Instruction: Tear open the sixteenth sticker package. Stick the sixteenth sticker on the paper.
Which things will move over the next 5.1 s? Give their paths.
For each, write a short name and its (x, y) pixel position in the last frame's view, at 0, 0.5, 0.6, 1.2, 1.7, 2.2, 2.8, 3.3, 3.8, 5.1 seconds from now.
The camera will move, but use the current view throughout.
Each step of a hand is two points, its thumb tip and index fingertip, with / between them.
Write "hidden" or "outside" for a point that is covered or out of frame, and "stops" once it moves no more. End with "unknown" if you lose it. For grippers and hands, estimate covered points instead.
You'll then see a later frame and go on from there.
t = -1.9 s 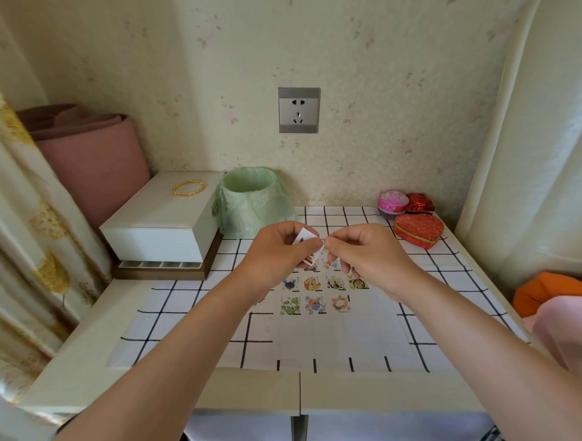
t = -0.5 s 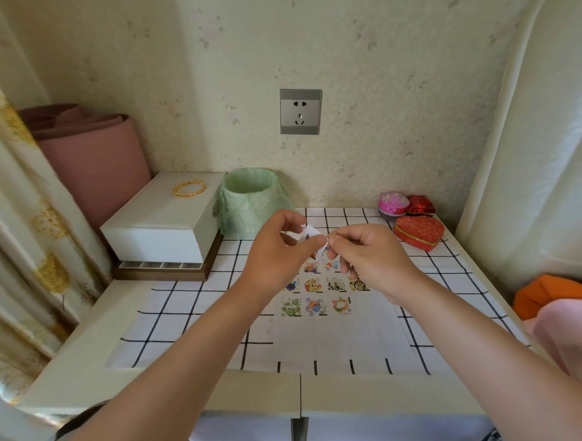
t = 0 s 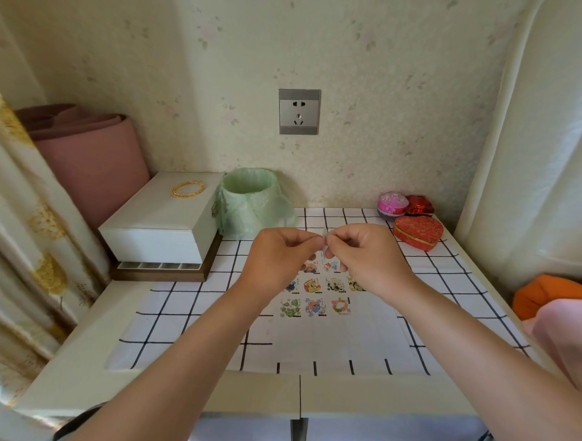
dark blue cartoon sticker: (324, 244) (320, 244) (317, 242) (277, 246) (227, 216) (249, 216) (315, 254) (346, 249) (352, 263) (348, 305)
white sticker backing square: hidden hidden (322, 242) (292, 246) hidden hidden hidden hidden hidden hidden
left hand: (319, 239)/(325, 240) (315, 243)/(317, 247) (318, 241)/(315, 246) (263, 240)/(267, 248) (211, 220)/(218, 226) (236, 222)/(240, 228) (307, 257)/(308, 265) (332, 242)/(332, 243) (339, 260)/(341, 265) (334, 324)/(330, 275)
right hand: (331, 237)/(323, 248) (323, 238)/(318, 248) (321, 235)/(319, 246) (308, 239)/(303, 246) (256, 171)/(253, 175) (263, 194)/(255, 190) (329, 257)/(327, 259) (355, 252)/(355, 253) (361, 251)/(362, 251) (349, 297)/(353, 296)

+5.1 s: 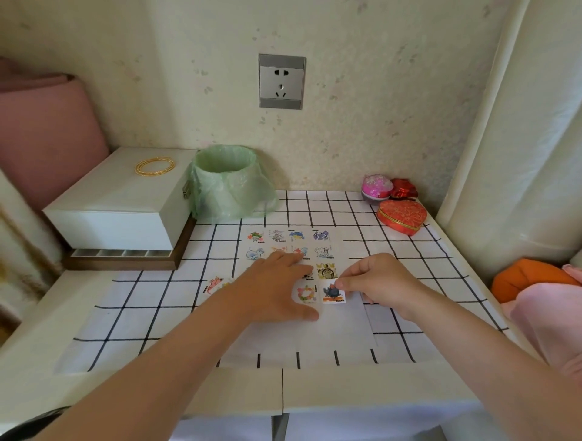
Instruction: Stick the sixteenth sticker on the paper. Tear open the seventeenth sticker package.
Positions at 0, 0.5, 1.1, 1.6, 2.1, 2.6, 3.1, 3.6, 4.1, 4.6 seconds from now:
left hand: (318, 313)/(314, 261) (318, 314)/(314, 263) (315, 310)/(337, 294) (316, 313)/(329, 295) (321, 325)/(327, 284) (333, 325)/(341, 297) (336, 323)/(347, 290) (329, 315)/(328, 284) (335, 323)/(329, 281) (325, 319)/(321, 304)
right hand: (334, 284)/(338, 283) (332, 286)/(337, 285) (330, 286)/(341, 284) (335, 313)/(332, 292) (340, 320)/(334, 283) (345, 278)/(341, 281) (340, 277)/(338, 282) (345, 280)/(341, 278) (336, 317)/(341, 292) (336, 306)/(330, 283)

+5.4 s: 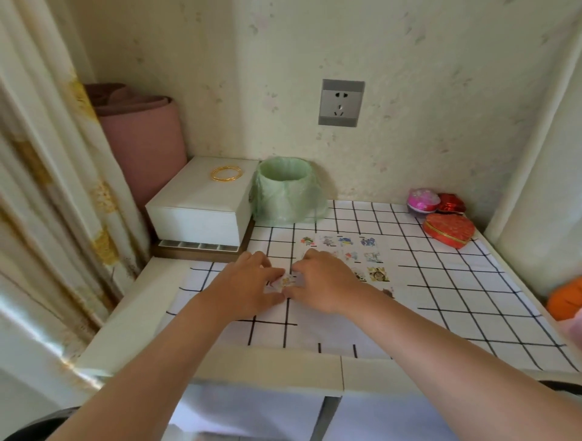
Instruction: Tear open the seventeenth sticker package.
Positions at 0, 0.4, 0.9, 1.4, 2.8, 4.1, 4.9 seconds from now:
yellow star cartoon sticker: (288, 282) (275, 282) (272, 267) (290, 254) (290, 243) (300, 237) (300, 241)
left hand: (286, 292)/(285, 266) (275, 288)/(278, 271) (271, 257)/(271, 257) (293, 244)/(292, 245) (299, 234)/(302, 230) (299, 230)/(301, 232) (300, 234)/(302, 236)
right hand: (282, 289)/(293, 274) (274, 295)/(276, 273) (284, 257)/(279, 262) (304, 243)/(298, 247) (307, 236)/(303, 242) (308, 228)/(301, 238) (305, 230)/(299, 240)

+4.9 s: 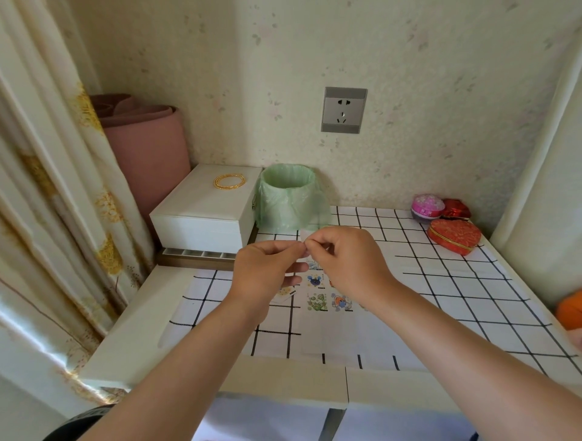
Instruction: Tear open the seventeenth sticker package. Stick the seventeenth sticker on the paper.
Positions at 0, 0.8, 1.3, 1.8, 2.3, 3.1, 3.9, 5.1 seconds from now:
yellow star cartoon sticker: (304, 251) (296, 240) (266, 224) (268, 214) (295, 230) (307, 261) (316, 291) (320, 326)
white sticker backing square: hidden (297, 239) (283, 215) hidden hidden hidden hidden hidden
left hand: (304, 243)/(305, 245) (294, 239)/(299, 247) (245, 231)/(251, 237) (244, 221)/(252, 226) (278, 240)/(284, 246) (292, 245)/(293, 254) (301, 280)/(307, 289) (318, 344)/(314, 290)
right hand: (309, 239)/(302, 249) (301, 233)/(298, 239) (297, 208)/(292, 214) (289, 178)/(290, 173) (295, 251)/(295, 242) (321, 263)/(319, 266) (329, 277)/(325, 280) (312, 317)/(318, 316)

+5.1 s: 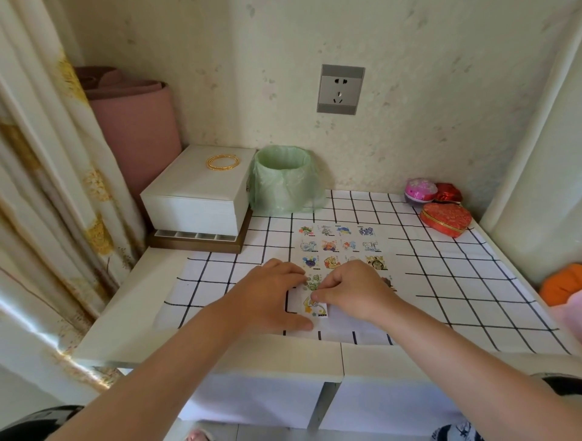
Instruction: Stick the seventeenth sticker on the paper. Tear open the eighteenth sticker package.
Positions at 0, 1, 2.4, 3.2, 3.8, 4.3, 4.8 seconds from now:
yellow star cartoon sticker: (315, 306) (318, 308) hidden (319, 293) stops
left hand: (314, 322)/(310, 271) (309, 322)/(311, 315) (316, 319)/(315, 295) (313, 297)/(307, 299) (272, 258)/(280, 241) (270, 272)/(270, 247) (279, 271)/(273, 259)
right hand: (308, 296)/(314, 295) (310, 295)/(319, 290) (328, 327)/(321, 286) (328, 307)/(324, 290) (313, 272)/(305, 264) (275, 270)/(268, 259) (274, 272)/(272, 255)

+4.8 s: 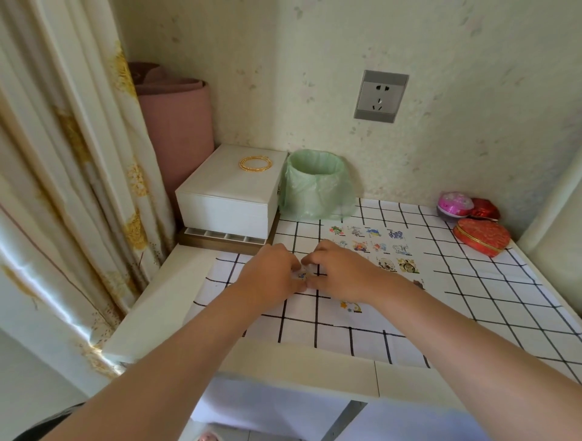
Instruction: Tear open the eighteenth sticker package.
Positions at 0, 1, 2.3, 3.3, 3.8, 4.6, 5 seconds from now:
pale orange cartoon sticker: (303, 272) (324, 261) (357, 248) (356, 248) (359, 248) (368, 240) (366, 240)
left hand: (309, 279)/(302, 265) (326, 250)/(327, 256) (367, 237)/(367, 238) (364, 238)/(366, 237) (367, 238)/(370, 236) (365, 233)/(371, 235) (363, 235)/(370, 240)
right hand: (304, 279)/(301, 262) (337, 254)/(331, 249) (370, 235)/(363, 247) (373, 240)/(370, 250) (377, 240)/(372, 255) (376, 232)/(372, 244) (372, 234)/(365, 244)

